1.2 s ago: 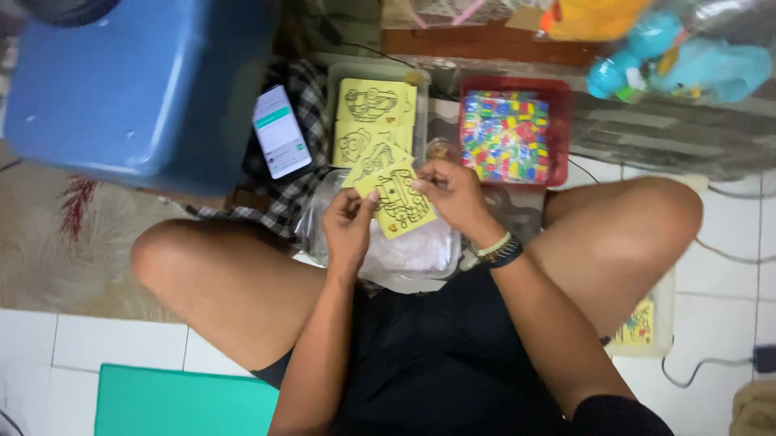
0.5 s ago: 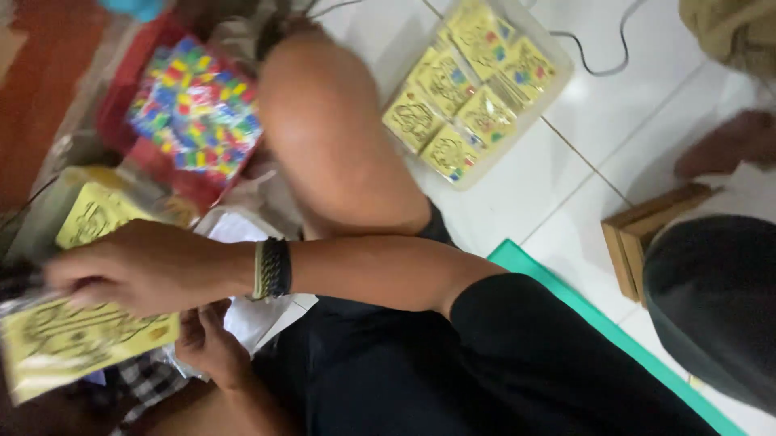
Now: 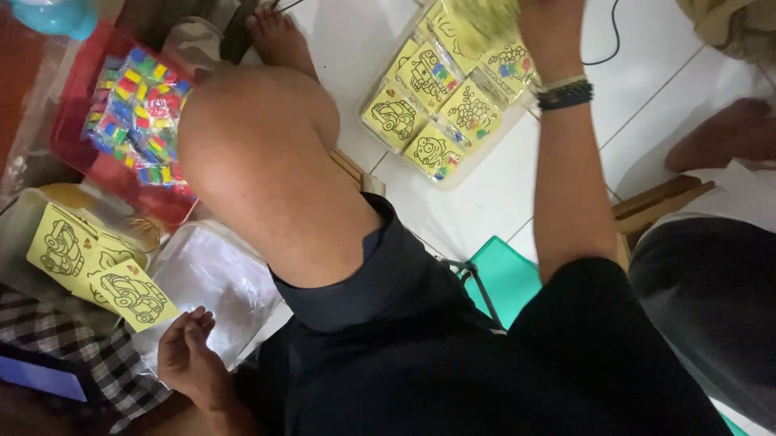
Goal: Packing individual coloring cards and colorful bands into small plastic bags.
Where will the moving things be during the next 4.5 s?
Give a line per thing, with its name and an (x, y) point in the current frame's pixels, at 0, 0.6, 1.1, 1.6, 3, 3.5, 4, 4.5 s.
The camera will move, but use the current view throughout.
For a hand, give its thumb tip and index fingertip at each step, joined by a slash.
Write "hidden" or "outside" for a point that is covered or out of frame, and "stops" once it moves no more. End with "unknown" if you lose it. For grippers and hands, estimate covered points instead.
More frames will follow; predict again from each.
yellow coloring card in plastic bag: (370, 144) (505, 33) (380, 50) hidden hidden hidden hidden hidden
small clear plastic bag: hidden hidden hidden hidden (79, 387) (86, 391) (79, 387) (63, 356)
left hand: (189, 327)/(189, 319) (208, 326)/(205, 318) (199, 311)/(149, 316) (202, 331)/(179, 322) (68, 427)/(50, 411) (64, 430)/(54, 420) (59, 428)/(50, 428) (101, 379)/(102, 379)

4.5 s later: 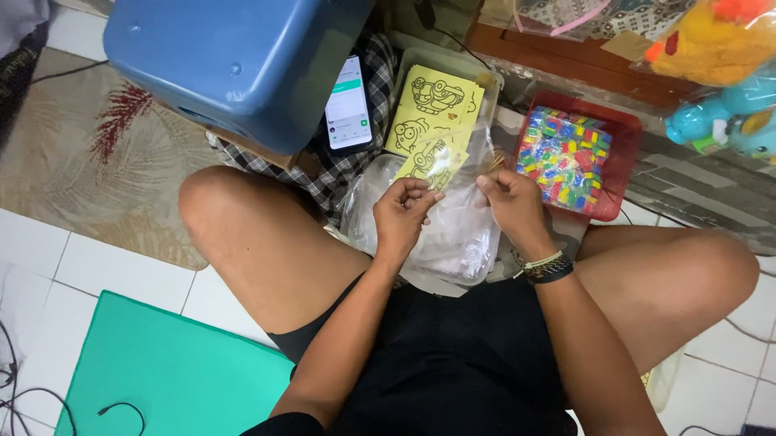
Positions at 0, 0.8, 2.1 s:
small clear plastic bag: (458, 167) (488, 150) (454, 229)
left hand: (439, 191)/(427, 187) (428, 214)/(421, 189) (453, 212)/(457, 194)
right hand: (478, 180)/(477, 192) (509, 162)/(501, 175) (461, 214)/(464, 208)

